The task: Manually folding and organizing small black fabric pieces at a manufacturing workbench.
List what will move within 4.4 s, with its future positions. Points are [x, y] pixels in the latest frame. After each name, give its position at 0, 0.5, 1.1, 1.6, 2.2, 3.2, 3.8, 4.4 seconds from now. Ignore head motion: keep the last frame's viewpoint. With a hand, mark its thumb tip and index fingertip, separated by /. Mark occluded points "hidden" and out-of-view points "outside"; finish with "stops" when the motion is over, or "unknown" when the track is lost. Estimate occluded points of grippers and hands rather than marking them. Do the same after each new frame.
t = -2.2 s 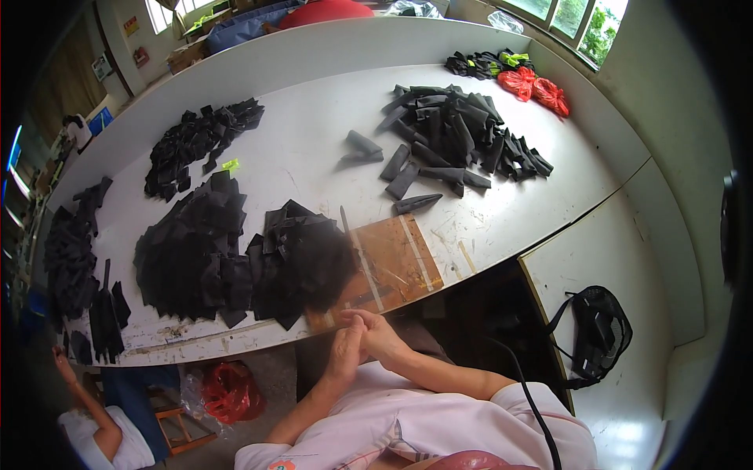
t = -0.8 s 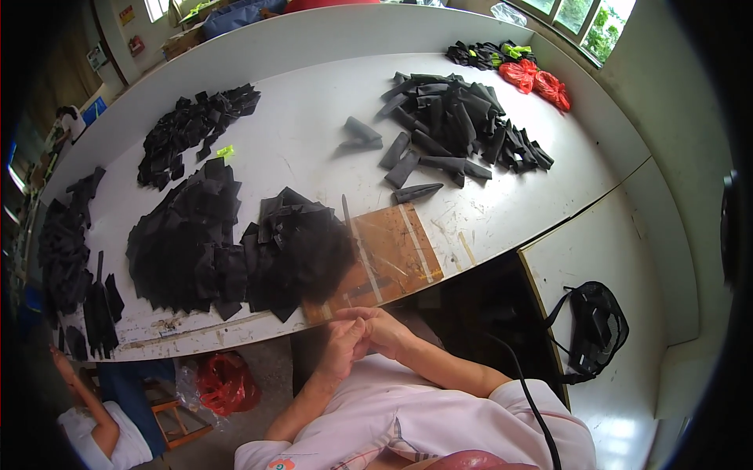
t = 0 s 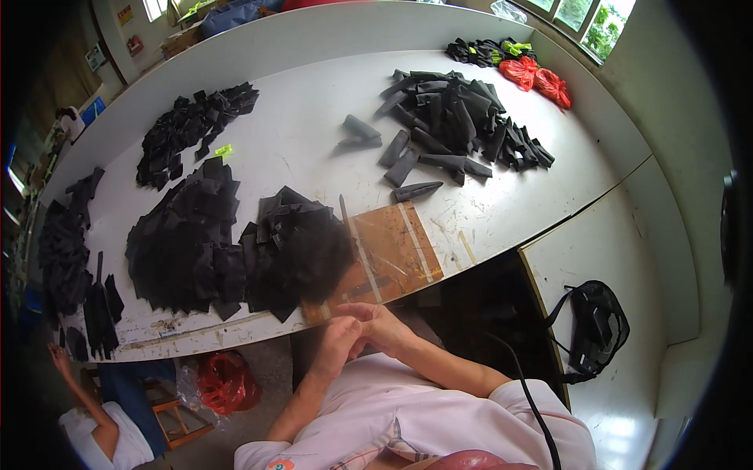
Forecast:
left hand: [357, 323]/[360, 340] [356, 323]/[361, 342] [348, 322]/[356, 341] [357, 326]/[364, 342] [360, 320]/[366, 336] [264, 260]/[258, 261] [253, 254]/[248, 249] [240, 256]/[234, 256]
right hand: [346, 328]/[338, 311] [344, 329]/[335, 313] [341, 336]/[334, 322] [346, 341]/[338, 331] [350, 337]/[347, 329] [349, 338]/[347, 330] [351, 346]/[350, 339] [345, 318]/[344, 312]

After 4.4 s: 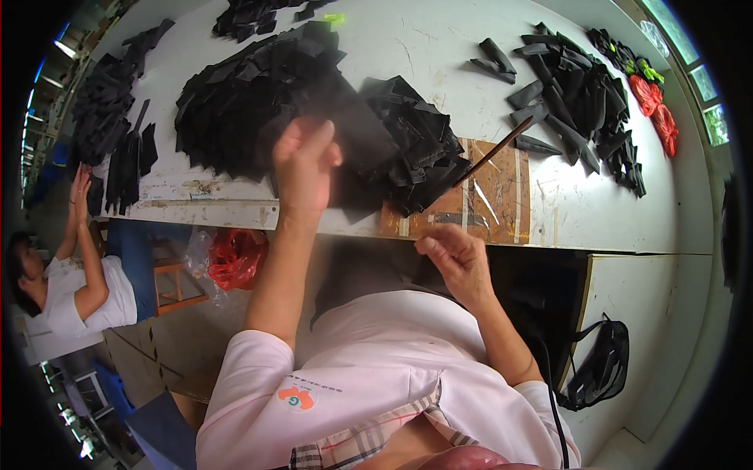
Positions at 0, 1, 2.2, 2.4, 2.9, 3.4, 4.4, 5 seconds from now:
black fabric piece: [353, 123] [446, 243] [464, 202] [453, 195] [486, 217] [509, 162] [485, 146] [479, 138]
left hand: [331, 129]/[323, 127] [429, 225]/[433, 221] [455, 205]/[458, 186] [438, 194]/[442, 180] [479, 233]/[492, 190] [496, 152]/[502, 136] [476, 138]/[472, 108] [496, 149]/[496, 140]
right hand: [426, 243]/[424, 236] [456, 233]/[454, 224] [479, 197]/[479, 207] [474, 192]/[475, 208] [500, 193]/[486, 204] [526, 148]/[520, 167] [492, 132]/[482, 154] [471, 168]/[484, 166]

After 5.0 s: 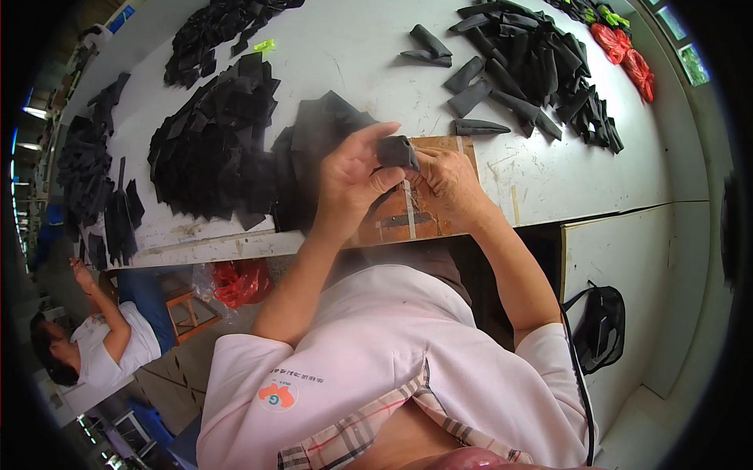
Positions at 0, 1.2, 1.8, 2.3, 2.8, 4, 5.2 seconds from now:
black fabric piece: [395, 152] [412, 160] [383, 161] hidden hidden hidden hidden
black fabric piece: hidden hidden hidden [325, 108] [291, 97] [399, 201] [398, 206]
left hand: [404, 165]/[403, 156] [413, 157]/[419, 147] [346, 149]/[358, 140] [310, 102]/[287, 94] [276, 111]/[264, 103] [381, 199]/[388, 207] [383, 206]/[386, 204]
right hand: [400, 177]/[414, 172] [396, 175]/[407, 171] [393, 185]/[416, 182] [507, 78]/[471, 95] [392, 204]/[390, 212] [416, 208]/[414, 192] [412, 221]/[413, 198]

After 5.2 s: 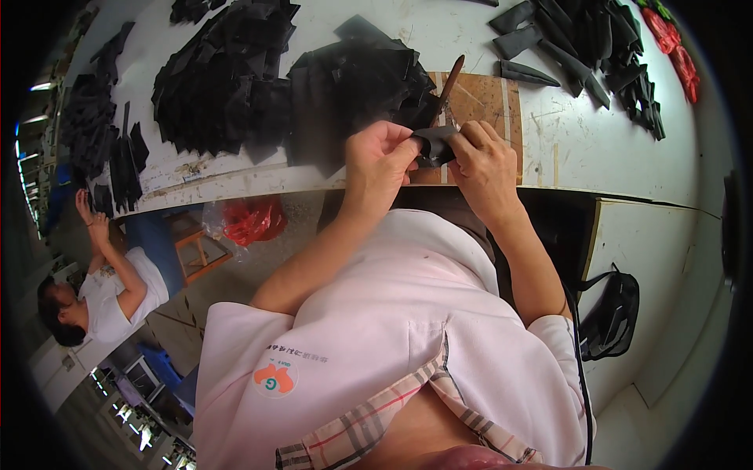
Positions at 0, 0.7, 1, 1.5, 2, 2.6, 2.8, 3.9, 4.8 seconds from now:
black fabric piece: [433, 145] [432, 141] [442, 118] [443, 162] [438, 125] [438, 86] [439, 85] [432, 88] [418, 76]
left hand: [416, 142]/[419, 141] [411, 138]/[408, 121] [426, 142]/[427, 124] [429, 171]/[443, 140] [425, 124]/[425, 113] [409, 65]/[428, 52] [410, 70]/[422, 61] [431, 88]/[434, 80] [386, 52]/[405, 42]
right hand: [447, 163]/[450, 137] [440, 144]/[441, 134] [447, 140]/[444, 142] [459, 137]/[453, 142] [447, 122]/[456, 137] [461, 64]/[459, 90] [455, 66]/[455, 90] [432, 118]/[456, 111] [432, 113]/[460, 112]

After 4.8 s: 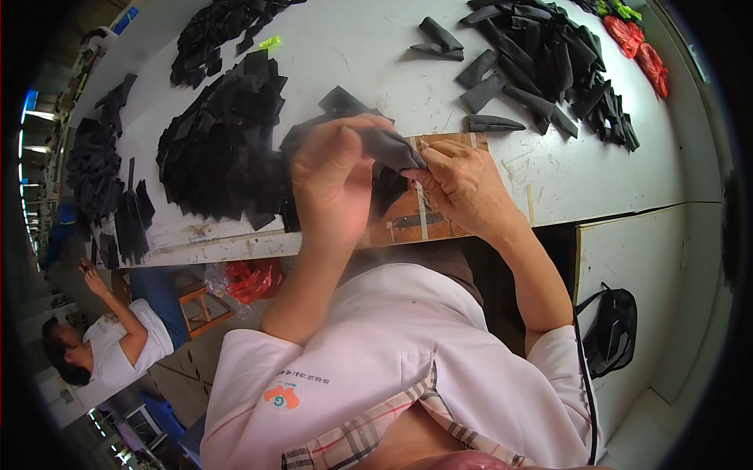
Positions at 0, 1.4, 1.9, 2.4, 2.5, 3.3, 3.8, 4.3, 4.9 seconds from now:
black fabric piece: [391, 149] [514, 67] stops
black fabric piece: hidden [349, 153] [402, 221] [397, 235] [406, 200] [399, 186] [401, 228] [402, 203] [403, 183]
left hand: [356, 142]/[372, 130] [340, 190]/[338, 175] [359, 201]/[368, 172] [390, 220]/[392, 217] [390, 212]/[390, 210] [394, 205]/[391, 189] [391, 238]/[406, 198] [392, 203]/[396, 191] [389, 169]/[406, 156]
right hand: [405, 181]/[430, 176] [391, 192]/[377, 196] [411, 217]/[417, 208] [410, 229]/[409, 214] [416, 208]/[419, 187] [414, 205]/[412, 207] [417, 206]/[415, 213] [414, 198]/[423, 197] [420, 165]/[425, 186]

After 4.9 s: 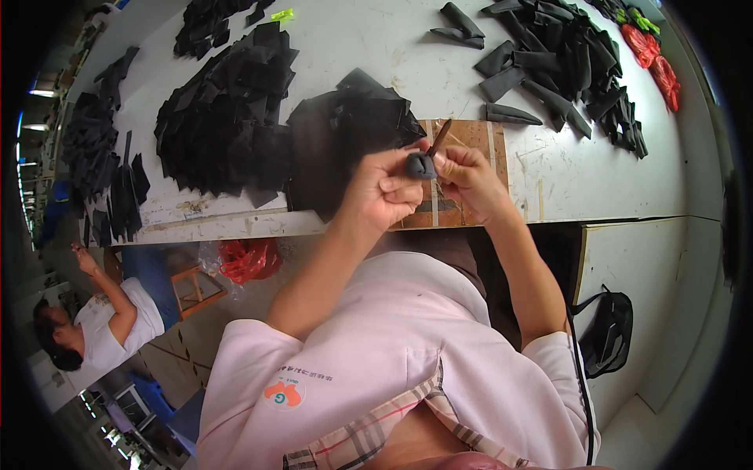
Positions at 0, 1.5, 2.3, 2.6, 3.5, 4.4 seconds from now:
black fabric piece: [420, 166] [403, 117] [444, 143] [433, 140] hidden hidden
black fabric piece: [359, 82] [359, 82] [359, 82] [359, 82] [441, 131] [421, 225]
left hand: [407, 149]/[425, 137] [380, 127]/[391, 111] [437, 125]/[446, 116] [415, 114]/[424, 110] [361, 84]/[360, 82] [395, 216]/[375, 181]
right hand: [438, 148]/[441, 170] [416, 177]/[443, 150] [430, 161]/[440, 151] [432, 172]/[445, 153] [452, 153]/[460, 156] [419, 222]/[431, 184]

